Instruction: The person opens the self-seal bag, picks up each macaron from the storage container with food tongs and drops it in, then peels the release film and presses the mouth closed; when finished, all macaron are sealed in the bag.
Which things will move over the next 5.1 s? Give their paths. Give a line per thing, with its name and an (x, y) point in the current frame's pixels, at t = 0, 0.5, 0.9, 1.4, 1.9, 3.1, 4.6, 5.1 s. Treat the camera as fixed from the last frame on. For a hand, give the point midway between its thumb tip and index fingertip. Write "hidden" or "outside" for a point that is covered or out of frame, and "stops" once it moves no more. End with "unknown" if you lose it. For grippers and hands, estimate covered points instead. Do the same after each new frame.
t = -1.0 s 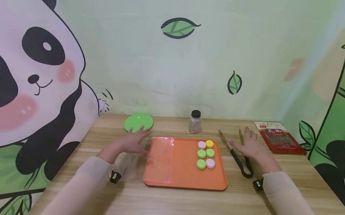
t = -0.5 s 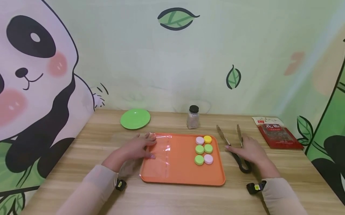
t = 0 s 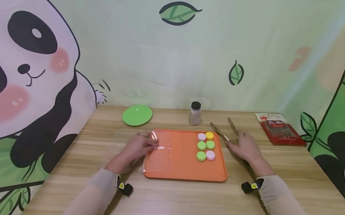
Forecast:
clear self-seal plastic bag: (143, 150) (151, 146) (151, 148) (154, 147) (155, 148) (160, 144) stops
metal food tongs with black handle: (232, 141) (233, 139) (233, 138) (232, 138) (232, 138) (221, 138) (194, 133) (193, 125)
pale pink macaron: (202, 137) (202, 137) (202, 137) (202, 137) (202, 137) (202, 137) (178, 132) (177, 124)
left hand: (157, 143) (159, 133) (162, 133) (166, 141) (160, 139) (159, 131) stops
right hand: (226, 134) (228, 133) (229, 133) (228, 133) (228, 133) (216, 138) (199, 138) (198, 132)

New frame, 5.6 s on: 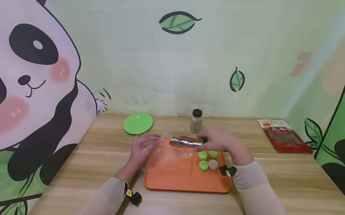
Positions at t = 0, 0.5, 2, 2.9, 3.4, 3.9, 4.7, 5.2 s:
clear self-seal plastic bag: (163, 153) (161, 153) (151, 150) (162, 151) (165, 151) stops
metal food tongs with black handle: (190, 142) (177, 146) (170, 148) (175, 145) (206, 138) (227, 142) (227, 140) (227, 138)
pale pink macaron: (174, 141) hidden hidden (157, 153) stops
yellow macaron: (212, 144) (212, 144) (212, 144) (212, 144) (212, 144) (212, 144) (214, 134) (215, 131)
right hand: (195, 144) (182, 147) (164, 145) (177, 143) (206, 140) (224, 147) (222, 143) (222, 141)

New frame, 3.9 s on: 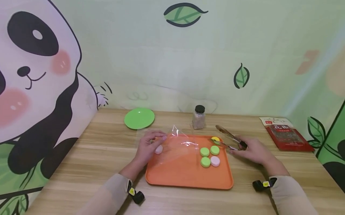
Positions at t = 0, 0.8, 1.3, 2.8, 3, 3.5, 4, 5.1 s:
metal food tongs with black handle: (229, 139) (229, 137) (229, 135) (207, 139) (205, 139) (204, 143) (200, 142) (205, 132)
pale pink macaron: (158, 149) (158, 149) (158, 149) (158, 149) (158, 149) (158, 149) (158, 149) (166, 145)
yellow macaron: (216, 140) (217, 130) (218, 128) (192, 136) (191, 136) (190, 145) (185, 142) (189, 129)
right hand: (226, 144) (224, 140) (224, 138) (206, 142) (203, 142) (203, 144) (201, 144) (204, 135)

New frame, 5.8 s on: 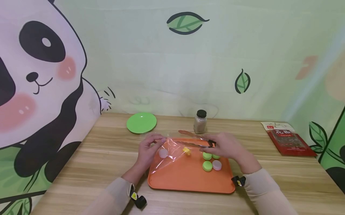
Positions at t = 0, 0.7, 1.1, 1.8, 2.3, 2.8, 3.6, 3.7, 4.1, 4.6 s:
metal food tongs with black handle: (197, 140) (219, 137) (235, 154) (233, 155) (233, 153) (233, 152) (229, 151) (227, 151) (212, 150) (190, 145)
green macaron: (216, 156) (216, 156) (216, 156) (217, 151) (217, 148) (217, 146) (214, 146) (211, 146) (196, 146) (175, 144)
right hand: (197, 142) (219, 144) (230, 156) (230, 156) (229, 153) (229, 153) (225, 153) (224, 152) (210, 151) (191, 146)

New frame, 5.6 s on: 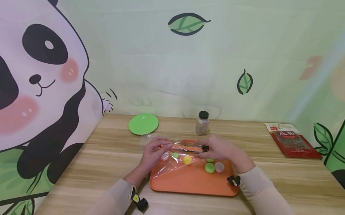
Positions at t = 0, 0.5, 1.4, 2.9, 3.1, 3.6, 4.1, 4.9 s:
metal food tongs with black handle: (190, 148) (191, 148) (191, 148) (215, 150) (232, 150) (227, 154) (226, 151) (224, 152)
green macaron: (210, 160) (210, 160) (210, 160) (210, 160) (210, 160) (210, 160) (213, 149) (213, 146)
right hand: (191, 149) (192, 149) (194, 150) (213, 150) (227, 153) (223, 154) (223, 151) (220, 151)

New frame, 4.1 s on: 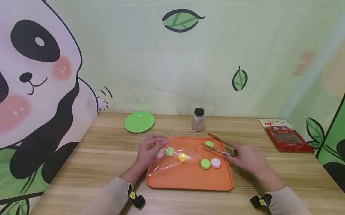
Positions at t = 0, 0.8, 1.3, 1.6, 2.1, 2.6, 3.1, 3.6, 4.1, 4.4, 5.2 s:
metal food tongs with black handle: (222, 147) (220, 148) (220, 148) (220, 148) (220, 148) (219, 147) (211, 149) (191, 148) (184, 152) (183, 152) (187, 149)
green macaron: (209, 145) (208, 142) (208, 142) (209, 143) (210, 142) (208, 141) (198, 144) (179, 146) (173, 152) (172, 153) (172, 161)
right hand: (219, 147) (216, 148) (216, 147) (217, 148) (216, 148) (216, 148) (208, 148) (190, 147) (184, 151) (183, 151) (188, 148)

